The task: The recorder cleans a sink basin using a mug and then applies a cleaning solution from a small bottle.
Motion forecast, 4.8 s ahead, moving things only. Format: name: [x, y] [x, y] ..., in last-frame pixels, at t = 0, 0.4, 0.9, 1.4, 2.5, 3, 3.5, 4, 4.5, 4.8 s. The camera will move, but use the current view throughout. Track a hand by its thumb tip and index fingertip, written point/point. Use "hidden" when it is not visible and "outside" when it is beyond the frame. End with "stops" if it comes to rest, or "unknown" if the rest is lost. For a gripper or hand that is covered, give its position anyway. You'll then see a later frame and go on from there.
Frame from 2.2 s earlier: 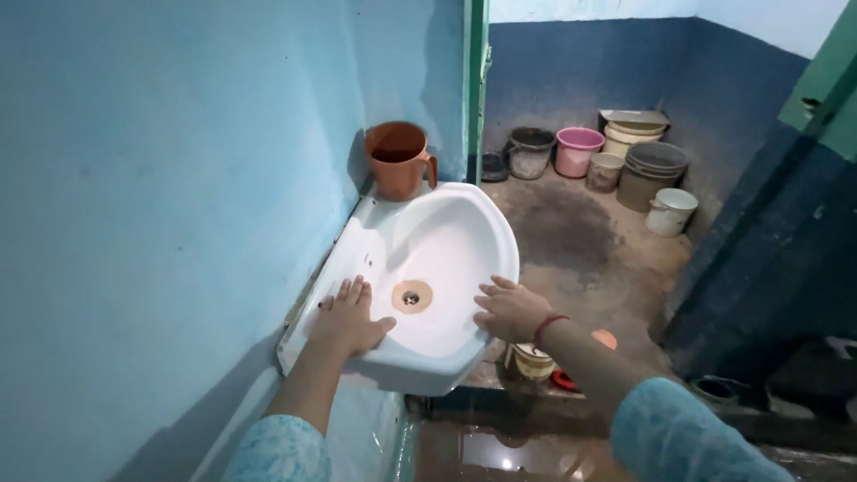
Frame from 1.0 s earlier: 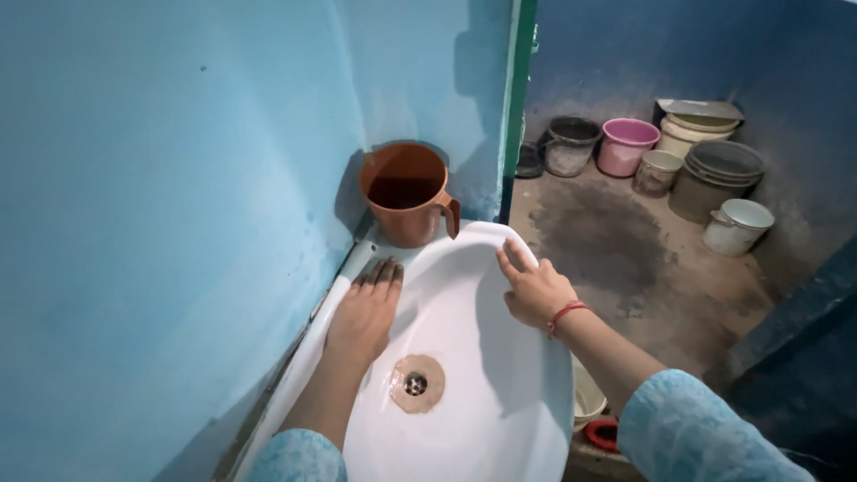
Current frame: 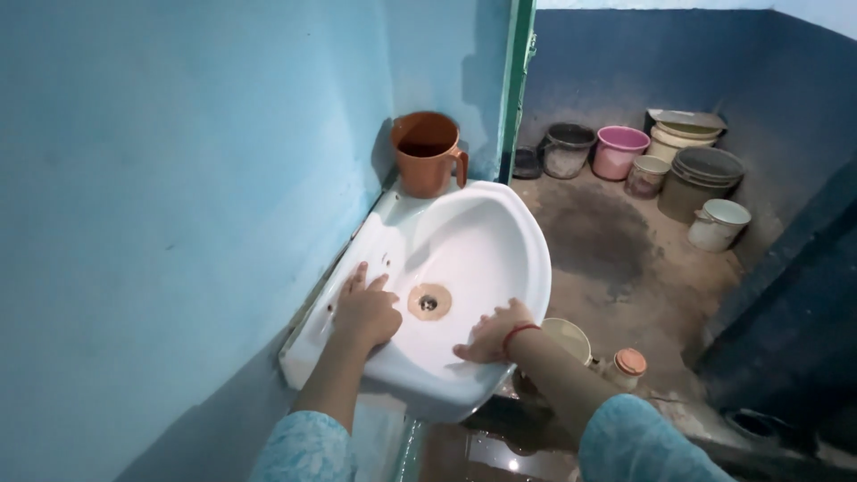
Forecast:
left hand: [389, 311]/[397, 300] [406, 326]/[402, 302] [415, 339]/[405, 329] [410, 327]/[407, 321] [402, 327]/[392, 292] [396, 318]/[383, 313] [386, 302]/[381, 299] [390, 303]/[383, 301] [391, 305]/[386, 307] [390, 299]/[385, 297]
right hand: [460, 355]/[478, 328] [399, 344]/[401, 338] [418, 358]/[438, 372] [418, 362]/[440, 370] [501, 326]/[502, 327] [495, 335]/[497, 319] [485, 347]/[491, 346] [475, 357]/[482, 351] [508, 336]/[514, 332] [474, 363]/[467, 357]

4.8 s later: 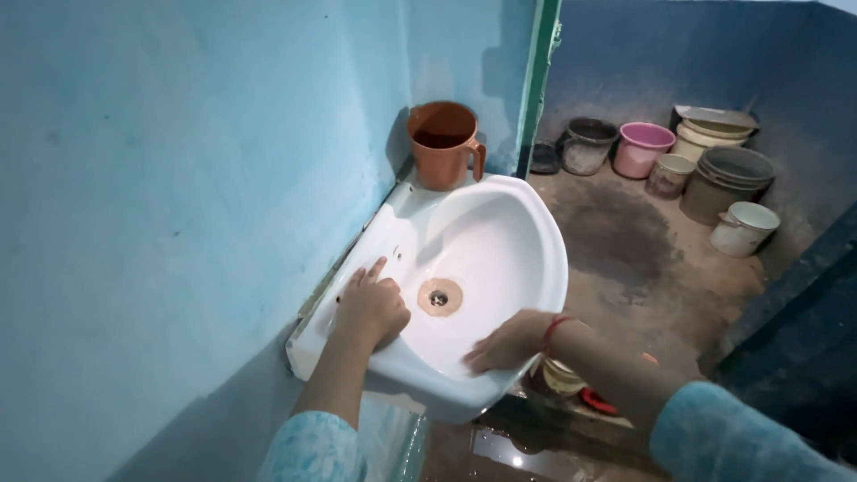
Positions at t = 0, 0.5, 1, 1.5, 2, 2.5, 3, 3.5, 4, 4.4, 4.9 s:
brown plastic mug: [443, 143] [443, 143] [443, 143] [443, 143] [443, 143] [443, 143] [443, 143] [443, 143] [443, 140] [441, 166] [473, 217]
left hand: [395, 299]/[390, 296] [394, 300]/[403, 256] [394, 266]/[409, 235] [393, 264]/[412, 232] [393, 266]/[401, 241] [400, 305]/[392, 269] [394, 301]/[394, 261] [399, 259]/[411, 219] [404, 240]/[411, 203] [403, 232]/[409, 203] [443, 199]/[446, 209]
right hand: [476, 371]/[470, 363] [505, 327]/[504, 318] [522, 294]/[510, 268] [473, 333]/[458, 307] [513, 302]/[514, 274] [498, 331]/[507, 326] [515, 304]/[508, 293] [465, 226]/[453, 199] [434, 193]/[430, 147] [447, 204]/[448, 198] [484, 263]/[485, 254]

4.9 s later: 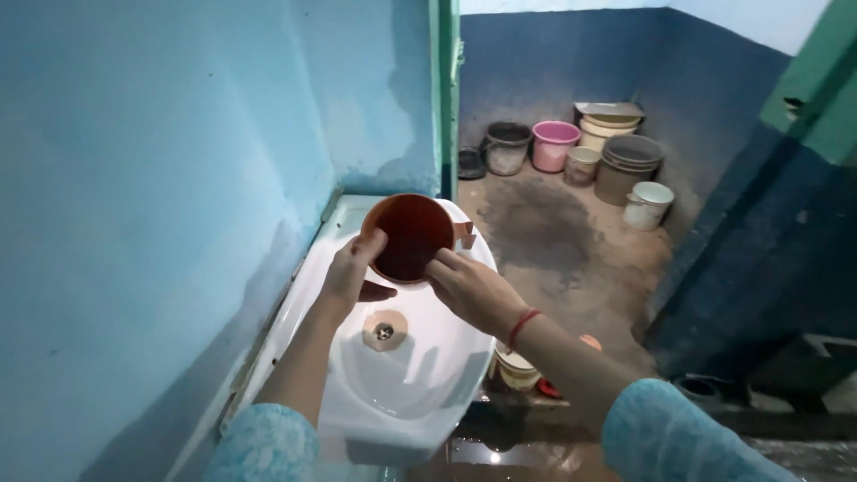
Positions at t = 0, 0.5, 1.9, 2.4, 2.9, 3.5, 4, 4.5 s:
brown plastic mug: [410, 240] [480, 239] [480, 326] [459, 321] [458, 327] [466, 334] [471, 341] [478, 347]
cream paint bucket with maroon label: [518, 368] [518, 368] [518, 368] [513, 342] [523, 354] [534, 349] [536, 358] [542, 361]
left hand: [376, 229]/[381, 236] [455, 255]/[454, 235] [470, 337]/[458, 323] [455, 337]/[442, 330] [455, 340]/[442, 336] [464, 344]/[450, 341] [470, 350]/[458, 344] [470, 358]/[465, 354]
right hand: [431, 286]/[430, 277] [506, 293]/[500, 281] [537, 359]/[536, 321] [525, 369]/[519, 361] [536, 354]/[532, 349] [546, 347]/[542, 341] [541, 348]/[540, 343] [541, 356]/[538, 347]

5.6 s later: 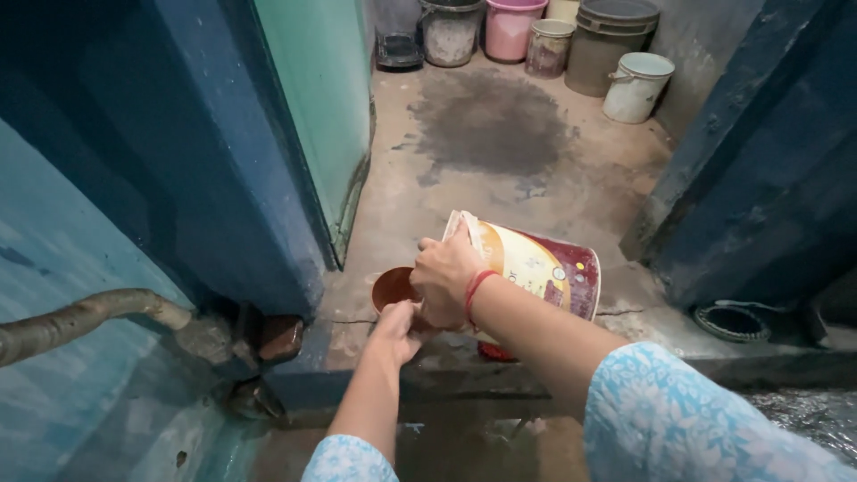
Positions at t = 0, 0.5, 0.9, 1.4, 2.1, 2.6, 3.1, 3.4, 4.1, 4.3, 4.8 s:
brown plastic mug: [398, 295] [396, 300] [395, 299] [409, 317] [392, 302] [335, 306] [314, 271] [307, 215] hidden hidden hidden
cream paint bucket with maroon label: [518, 274] [515, 266] [508, 257] [508, 234] [471, 264] [424, 287] [417, 288] stops
left hand: [424, 309]/[430, 298] [430, 304]/[436, 295] [407, 278]/[418, 280] [420, 271]/[428, 271] [386, 310]/[363, 306] [325, 324]/[304, 317] [314, 299]/[283, 287] [307, 239]/[257, 233] unknown
right hand: [431, 313]/[443, 291] [436, 320]/[437, 294] [428, 333]/[430, 300] [439, 310]/[438, 281] [444, 295]/[448, 276] [438, 304]/[426, 299] [405, 306]/[380, 268] [382, 279]/[328, 207] unknown

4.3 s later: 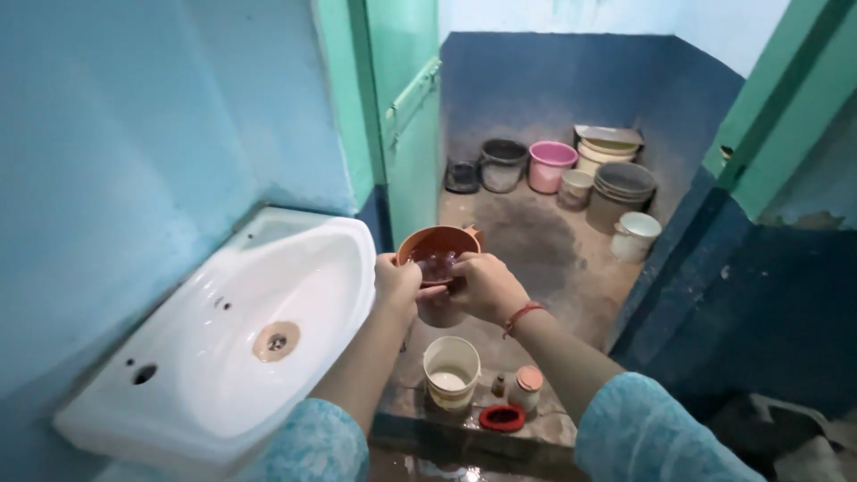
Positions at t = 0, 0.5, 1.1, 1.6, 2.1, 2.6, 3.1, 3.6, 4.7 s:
brown plastic mug: [438, 269] [312, 230] [216, 218] [248, 206] [288, 225] [308, 225] [322, 249] [253, 255] [206, 306]
left hand: [411, 263]/[407, 253] [265, 239]/[288, 243] [247, 240]/[262, 237] [259, 223]/[274, 214] [280, 223]/[287, 209] [303, 238]/[308, 233] [321, 246]/[341, 225] [256, 279]/[264, 246] [210, 349]/[217, 321]
right hand: [447, 297]/[444, 277] [318, 252]/[333, 239] [204, 249]/[235, 243] [236, 230]/[260, 228] [269, 231]/[287, 225] [288, 212]/[315, 210] [307, 224]/[341, 224] [239, 272]/[265, 269] [190, 335]/[223, 321]

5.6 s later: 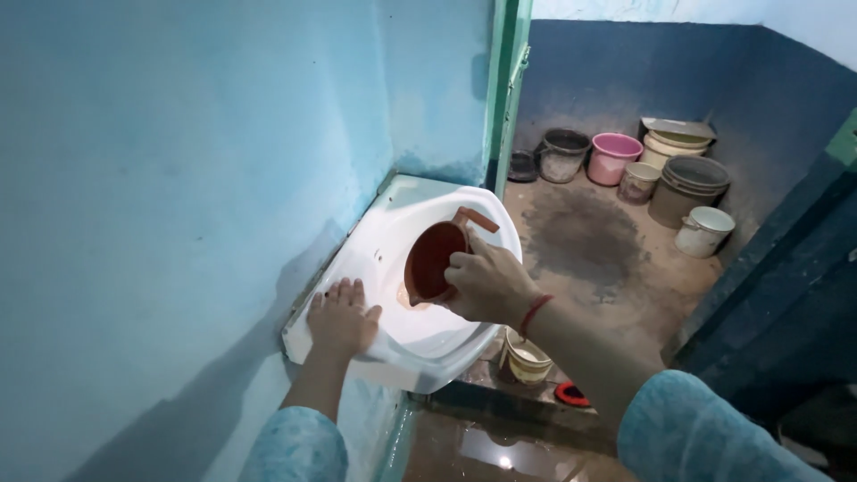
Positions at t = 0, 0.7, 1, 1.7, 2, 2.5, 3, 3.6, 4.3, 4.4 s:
brown plastic mug: [441, 265] [464, 260] [484, 251] [476, 247] [465, 255] [411, 261] [417, 254] [429, 239] [409, 254] [410, 255]
left hand: [378, 306]/[357, 277] [441, 336]/[419, 335] [493, 315]/[474, 327] [450, 280]/[446, 286] [419, 230]/[440, 241] [421, 244]/[397, 226] [431, 288]/[412, 215] [432, 284]/[415, 204] [422, 250]/[404, 212] [416, 238]/[396, 223]
right hand: [435, 302]/[458, 287] [457, 297]/[483, 286] [478, 288]/[502, 276] [489, 282]/[499, 272] [463, 261]/[480, 254] [427, 250]/[435, 249] [448, 262]/[435, 261] [409, 246]/[399, 245] [420, 264]/[421, 250] [424, 253]/[422, 241]

